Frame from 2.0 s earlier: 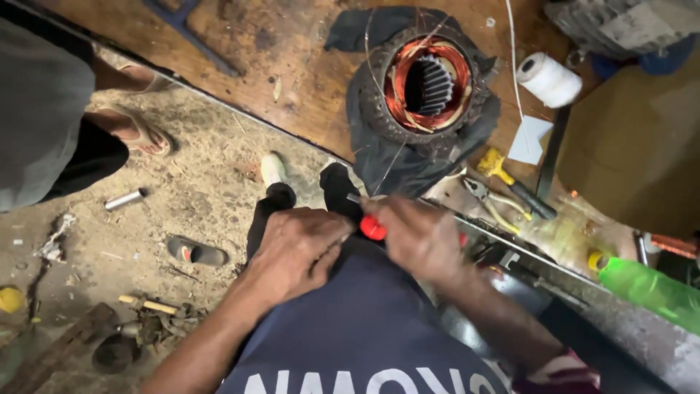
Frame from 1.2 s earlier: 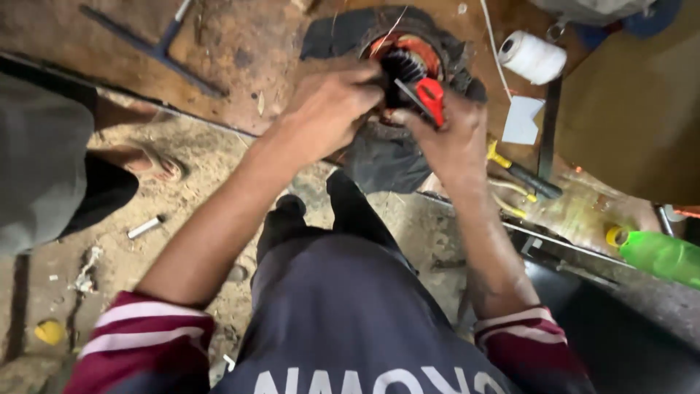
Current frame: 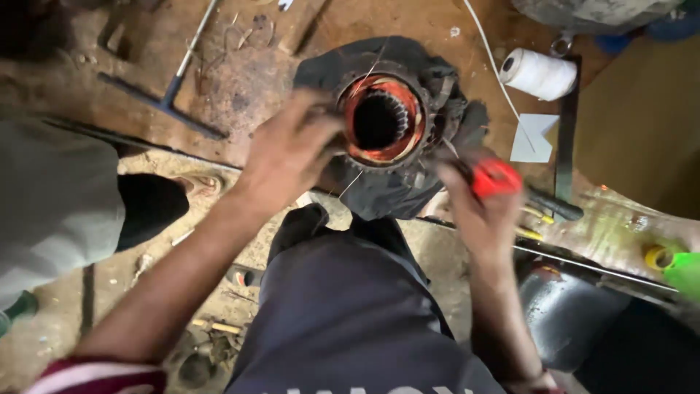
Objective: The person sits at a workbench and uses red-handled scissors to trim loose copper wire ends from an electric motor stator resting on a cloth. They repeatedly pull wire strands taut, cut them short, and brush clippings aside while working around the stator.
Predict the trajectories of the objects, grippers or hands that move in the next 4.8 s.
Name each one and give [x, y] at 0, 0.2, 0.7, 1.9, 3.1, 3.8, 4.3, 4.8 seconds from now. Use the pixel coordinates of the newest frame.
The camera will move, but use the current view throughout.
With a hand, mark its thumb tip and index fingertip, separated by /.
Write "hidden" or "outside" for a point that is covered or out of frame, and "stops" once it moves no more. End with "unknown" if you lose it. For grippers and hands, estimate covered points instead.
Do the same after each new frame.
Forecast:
red-handled scissors: [489, 178] [424, 221] [399, 207] [418, 165] [344, 193] [346, 214] [353, 201] [342, 198]
left hand: [320, 152]/[339, 133] [326, 233]/[334, 212] [290, 186]/[300, 160] [303, 256]/[305, 238] [298, 259]/[316, 281] [289, 260]/[302, 278] [287, 267]/[297, 284] [308, 245]/[309, 238]
right hand: [429, 172]/[433, 156] [397, 220]/[396, 206] [372, 197]/[376, 185] [390, 168]/[386, 153] [350, 210]/[348, 191] [357, 217]/[349, 197] [369, 206]/[359, 191] [326, 207]/[311, 197]

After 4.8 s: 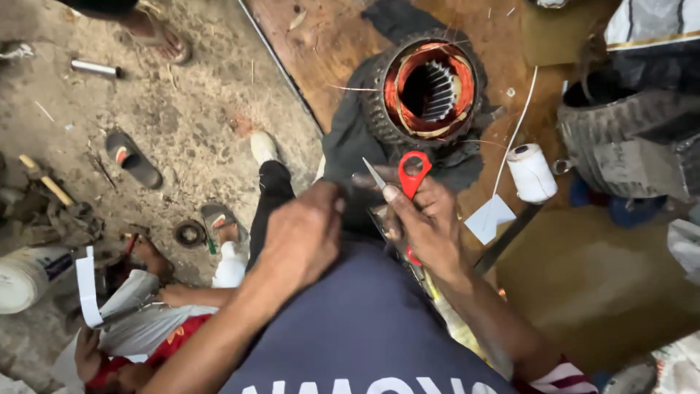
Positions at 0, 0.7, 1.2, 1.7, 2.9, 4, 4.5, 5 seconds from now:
red-handled scissors: [406, 195] [404, 169] [397, 196] [370, 236] [400, 187] [421, 177] [395, 189] [379, 211]
left hand: [346, 216]/[344, 209] [354, 245]/[346, 251] [357, 248]/[345, 261] [343, 231]/[348, 241] [328, 229]/[351, 225] [354, 239]/[347, 230] [352, 250]/[349, 240] [342, 238]/[342, 250]
right hand: [386, 193]/[372, 173] [404, 210]/[408, 178] [384, 214]/[377, 189] [384, 196]/[384, 180] [380, 198]/[374, 178] [397, 166]/[389, 149] [387, 197]/[385, 184] [405, 225]/[397, 207]

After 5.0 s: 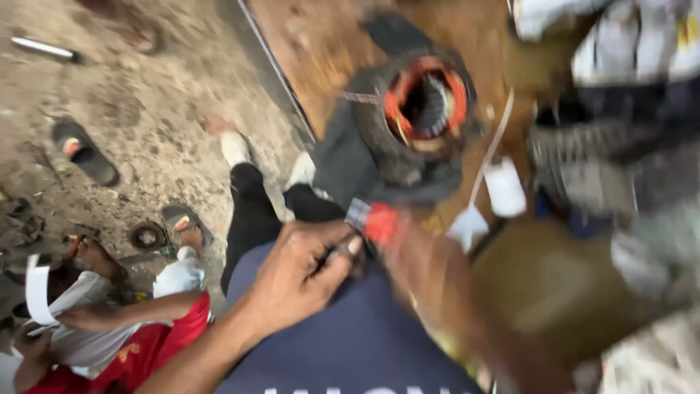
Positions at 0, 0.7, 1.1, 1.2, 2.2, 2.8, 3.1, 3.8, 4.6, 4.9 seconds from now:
red-handled scissors: [377, 223] [426, 201] [408, 206] [412, 207] [380, 246] [405, 207] [437, 192] [423, 194] [416, 180] [390, 223]
left hand: [354, 249]/[352, 261] [334, 216]/[331, 204] [392, 283]/[402, 261] [374, 276]/[379, 260] [355, 237]/[358, 264] [357, 248]/[358, 276] [375, 242]/[365, 251] [359, 278]/[378, 264] [357, 255]/[356, 276] [344, 241]/[360, 275]
right hand: [402, 240]/[395, 221] [411, 182]/[402, 166] [393, 186]/[382, 172] [397, 185]/[386, 172] [398, 211]/[397, 193] [394, 220]/[388, 200] [416, 176]/[404, 157] [405, 180]/[390, 167] [401, 216]/[401, 201] [403, 222]/[401, 206]

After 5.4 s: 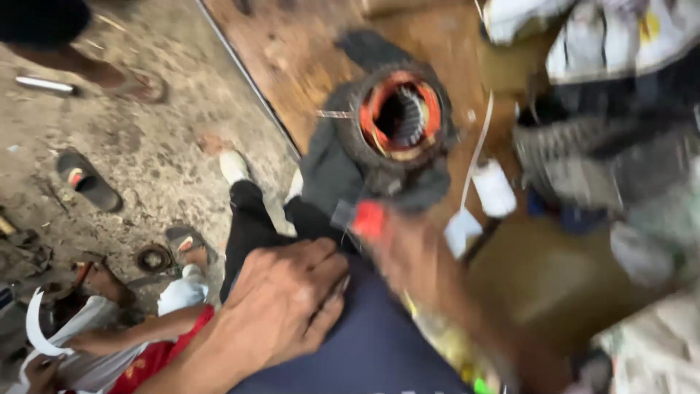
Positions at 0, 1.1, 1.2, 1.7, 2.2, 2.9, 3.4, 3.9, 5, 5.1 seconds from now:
red-handled scissors: [365, 219] [473, 198] [457, 224] [492, 293] [480, 285] [459, 236] [521, 291] [413, 222] [439, 220] [432, 202]
motor stator with copper windings: [398, 117] [422, 131] [433, 143] [452, 152] stops
dark cloth: [335, 175] [367, 200] [367, 200] [361, 134] stops
left hand: [336, 299]/[332, 280] [385, 183]/[373, 90] [372, 187]/[394, 98] [417, 252]/[414, 233] [405, 228]/[406, 211] [403, 211]/[427, 199] [427, 195]/[430, 188] [413, 204]/[418, 201] [385, 243]/[377, 257] [393, 250]/[377, 256]
right hand: [385, 225]/[385, 212] [460, 186]/[454, 190] [448, 208]/[442, 204] [486, 268]/[487, 261] [459, 265]/[468, 254] [429, 229]/[446, 216] [491, 261]/[508, 247] [417, 230]/[427, 206] [434, 224]/[437, 208] [424, 207]/[432, 200]

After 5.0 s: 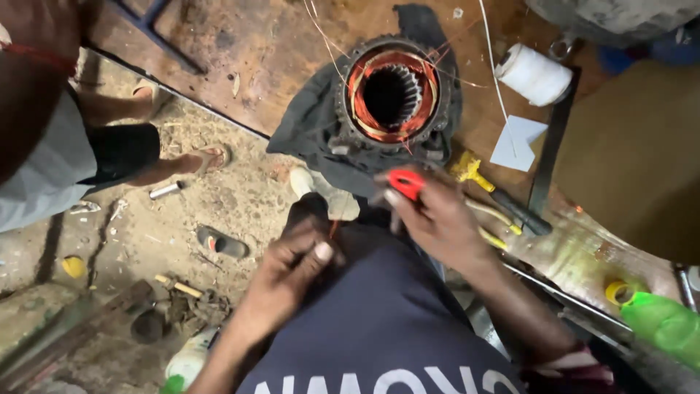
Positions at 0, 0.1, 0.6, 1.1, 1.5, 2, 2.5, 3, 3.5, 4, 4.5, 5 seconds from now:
red-handled scissors: [401, 188] [402, 165] [368, 253] [361, 265] [392, 197] [362, 264] [360, 240] [383, 198] [387, 153] [393, 183] [391, 161] [383, 176]
left hand: [332, 250]/[337, 264] [334, 257]/[329, 266] [340, 260]/[317, 277] [342, 262]/[314, 279] [327, 266]/[323, 269] [331, 261]/[314, 273] [328, 263]/[305, 276] [321, 254]/[321, 242] [327, 270]/[307, 286] [283, 217]/[269, 169] [324, 275]/[320, 270] [331, 287]/[323, 281]
right hand: [397, 196]/[391, 177] [396, 175]/[401, 163] [379, 238]/[368, 220] [379, 213]/[378, 204] [376, 200]/[362, 182] [378, 248]/[375, 233] [369, 233]/[365, 223] [361, 215]/[343, 200] [376, 192]/[387, 194] [377, 170]/[370, 161] [376, 202]/[387, 204] [368, 200]/[363, 193]

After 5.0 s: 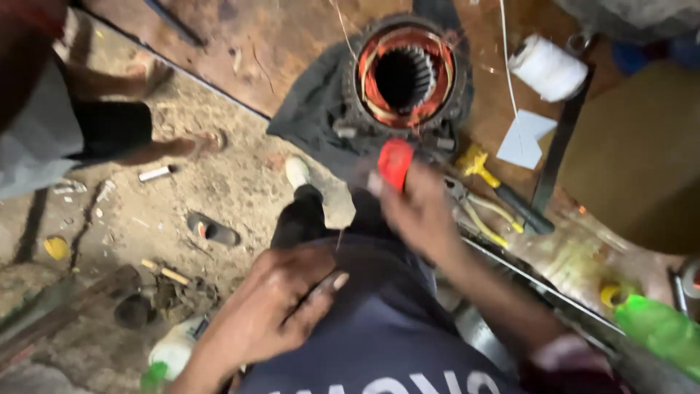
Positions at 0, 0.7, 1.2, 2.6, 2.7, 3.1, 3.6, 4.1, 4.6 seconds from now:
red-handled scissors: [393, 167] [397, 170] [392, 165] [383, 176] [361, 260] [404, 149] [403, 162] [402, 176] [398, 171]
left hand: [334, 281]/[326, 273] [324, 278]/[326, 263] [328, 281]/[328, 262] [326, 282]/[329, 269] [336, 281]/[329, 280] [339, 258]/[341, 288] [342, 258]/[338, 294] [316, 202]/[320, 149] [321, 257]/[310, 245]
right hand: [376, 191]/[371, 184] [375, 187]/[367, 169] [383, 192]/[390, 195] [378, 203]/[380, 207] [374, 209]/[369, 205] [380, 173]/[382, 170] [381, 185]/[382, 189] [387, 161]/[375, 143] [379, 160]/[367, 150]

